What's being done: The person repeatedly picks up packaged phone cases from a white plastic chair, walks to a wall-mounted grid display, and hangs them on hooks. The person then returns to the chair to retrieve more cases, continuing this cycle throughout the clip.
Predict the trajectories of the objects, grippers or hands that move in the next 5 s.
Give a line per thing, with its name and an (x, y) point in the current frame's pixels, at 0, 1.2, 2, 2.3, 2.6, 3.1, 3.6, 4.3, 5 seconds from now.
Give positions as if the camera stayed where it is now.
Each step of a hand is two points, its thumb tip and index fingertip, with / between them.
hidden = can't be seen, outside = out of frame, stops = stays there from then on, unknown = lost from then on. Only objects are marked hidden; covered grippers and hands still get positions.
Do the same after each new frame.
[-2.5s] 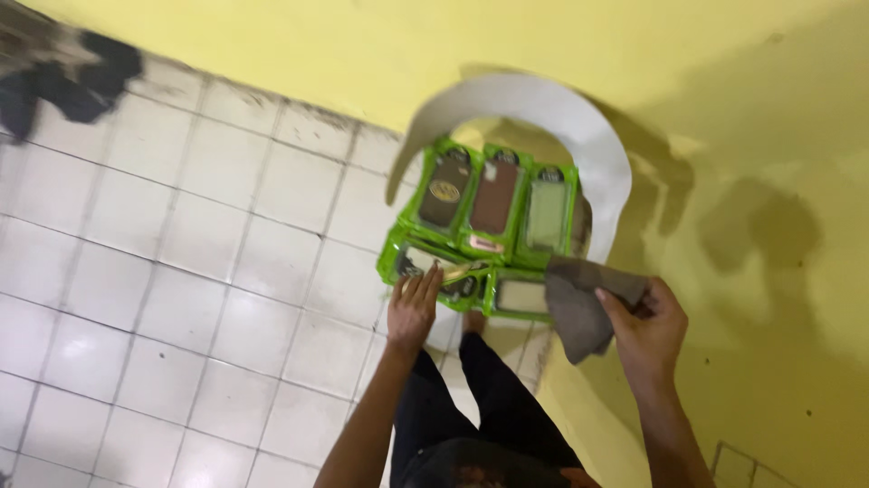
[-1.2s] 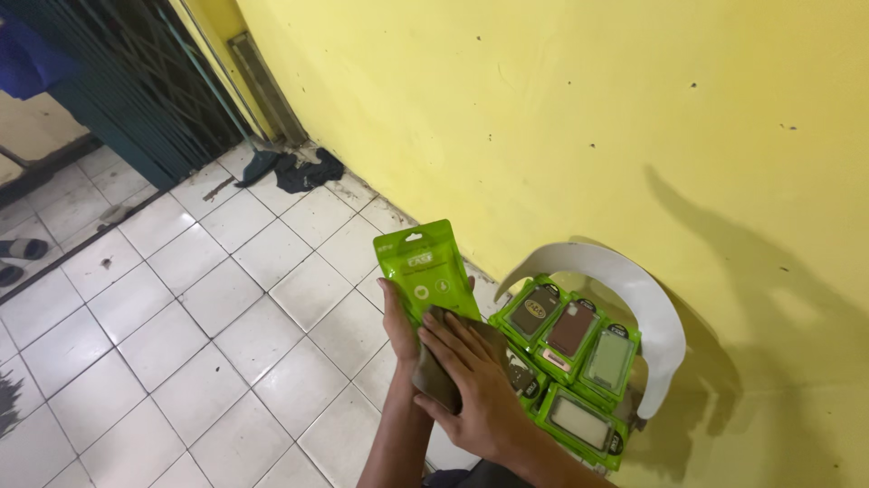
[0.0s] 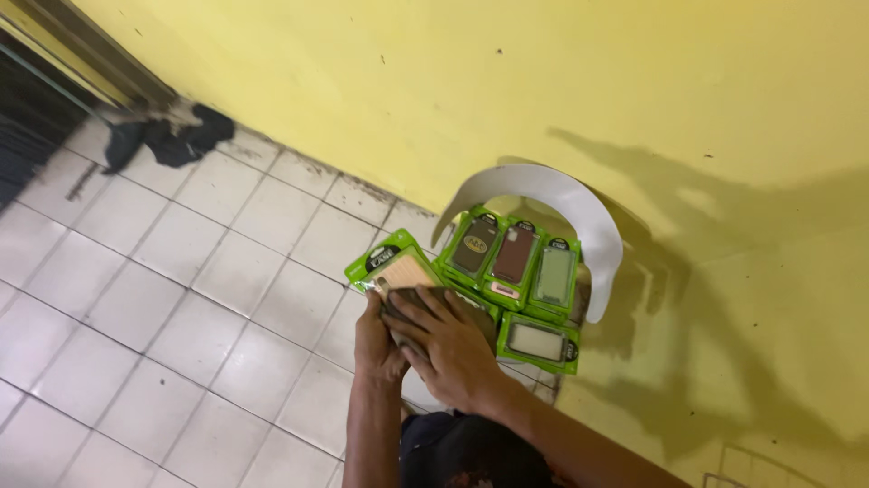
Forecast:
gray-brown cleaning cloth: (432, 314) (503, 261) (505, 300) stops
pink phone case in green package: (405, 285) (445, 325) (293, 310) (176, 265) (83, 178) outside outside outside hidden
left hand: (372, 289)/(406, 270) (416, 308)/(443, 308) (256, 311)/(257, 301) (126, 246)/(121, 252) (43, 162)/(36, 168) outside outside outside (200, 113)/(227, 121)
right hand: (405, 349)/(388, 314) (467, 285)/(481, 250) (306, 274)/(306, 284) (191, 234)/(204, 243) (78, 144)/(93, 145) outside outside outside (199, 160)/(216, 153)

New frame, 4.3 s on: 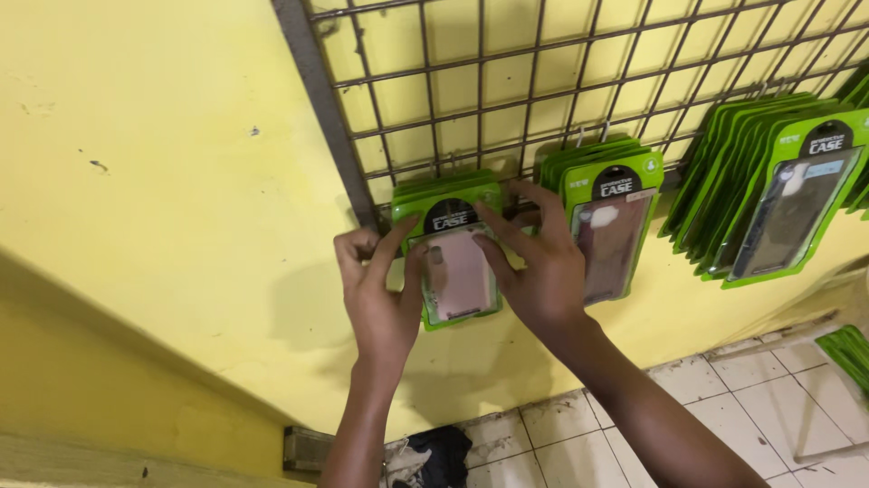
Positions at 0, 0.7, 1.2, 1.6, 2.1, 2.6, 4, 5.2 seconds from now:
left hand: (420, 250)/(411, 218) (816, 419)/(818, 408) outside outside outside outside outside outside
right hand: (480, 238)/(481, 205) outside outside outside outside outside outside outside

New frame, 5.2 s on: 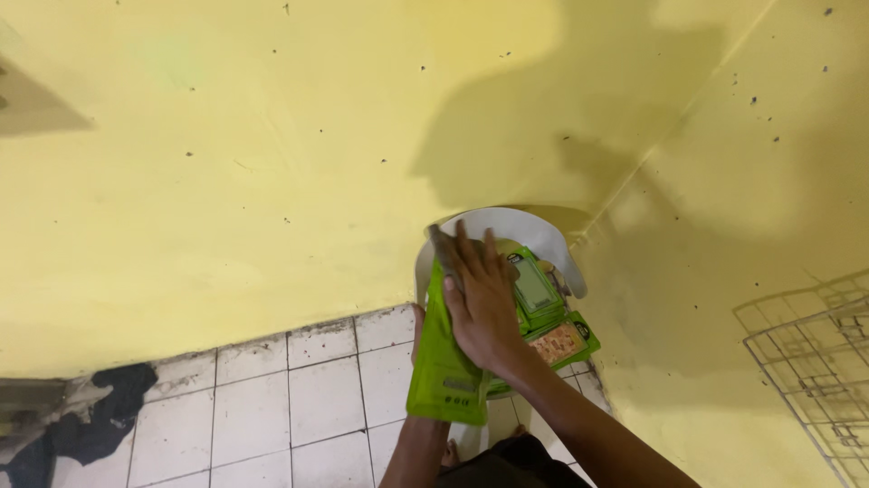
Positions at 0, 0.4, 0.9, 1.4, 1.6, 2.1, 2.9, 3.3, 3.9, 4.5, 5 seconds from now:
gray-brown cleaning cloth: (459, 255) (448, 295) (526, 343) (525, 308) (485, 296) (484, 304) hidden hidden hidden hidden hidden
clear black-edged phone case in green package: (448, 342) (431, 302) (461, 319) (437, 369) (441, 369) (438, 389) outside outside outside outside outside
left hand: (418, 306)/(451, 276) (403, 291)/(431, 265) (421, 303)/(430, 286) (430, 352)/(427, 345) (430, 351)/(429, 347) (417, 372)/(420, 370) outside outside outside outside outside
right hand: (447, 280)/(447, 234) (452, 325)/(446, 292) (502, 353)/(509, 319) (519, 310)/(518, 288) (488, 303)/(477, 280) (464, 336)/(464, 312) outside outside outside outside outside

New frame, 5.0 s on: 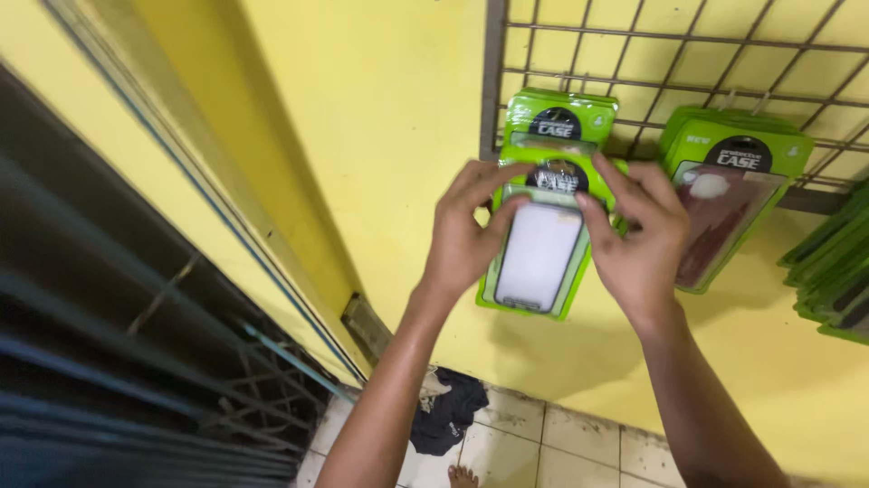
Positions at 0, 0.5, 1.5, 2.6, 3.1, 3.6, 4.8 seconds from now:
clear black-edged phone case in green package: (540, 239) (560, 208) (526, 268) hidden hidden hidden hidden
left hand: (524, 200)/(530, 165) (553, 156)/(555, 118) outside outside outside outside outside
right hand: (580, 197)/(599, 153) (599, 159)/(618, 119) outside outside outside outside outside

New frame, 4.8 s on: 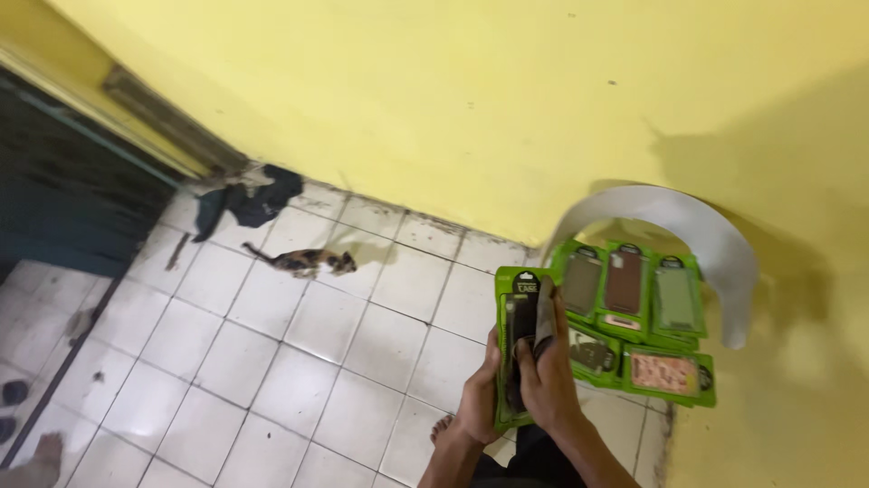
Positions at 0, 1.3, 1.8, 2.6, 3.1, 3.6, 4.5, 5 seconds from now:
gray-brown cleaning cloth: (546, 319) (369, 404) (415, 394) (333, 456) (358, 465) (561, 359) (576, 290) (602, 325)
black Batman phone case in green package: (521, 347) (390, 411) (379, 391) (340, 367) (350, 341) (474, 335) (537, 311) (433, 369)
left hand: (495, 352)/(517, 324) (357, 415)/(397, 378) (344, 405)/(325, 357) (286, 400)/(341, 349) (327, 359)/(333, 319) (467, 327)/(432, 285) (534, 307)/(500, 259) (428, 375)/(375, 326)
right hand: (522, 338)/(554, 297) (359, 415)/(341, 370) (425, 401)/(401, 376) (323, 463)/(304, 414) (365, 452)/(365, 403) (575, 328)/(579, 351) (554, 320)/(549, 312) (433, 331)/(429, 324)

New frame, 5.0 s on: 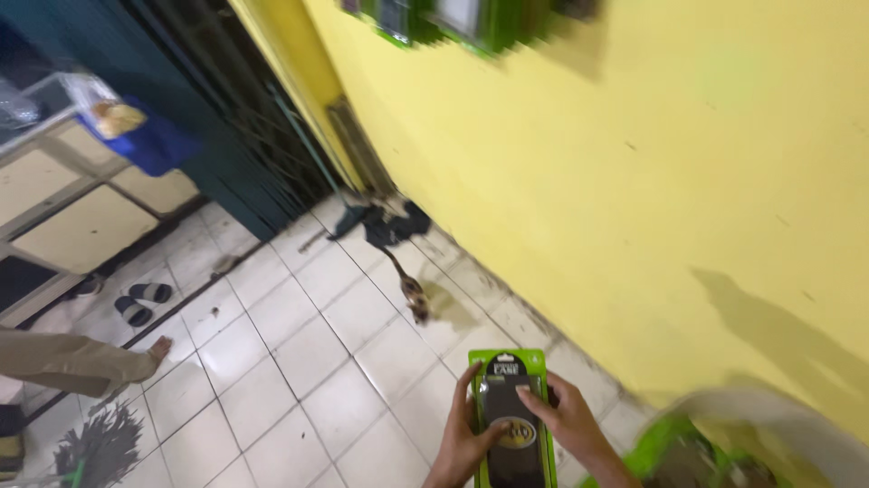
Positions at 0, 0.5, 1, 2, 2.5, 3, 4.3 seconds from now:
black Batman phone case in green package: (512, 423) (373, 323) (323, 144) outside outside outside hidden
left hand: (510, 426)/(479, 361) (363, 322)/(353, 292) (307, 137)/(304, 118) outside outside outside (524, 381)/(539, 390)
right hand: (523, 390)/(519, 382) (380, 301)/(380, 293) (337, 127)/(339, 118) outside outside outside outside

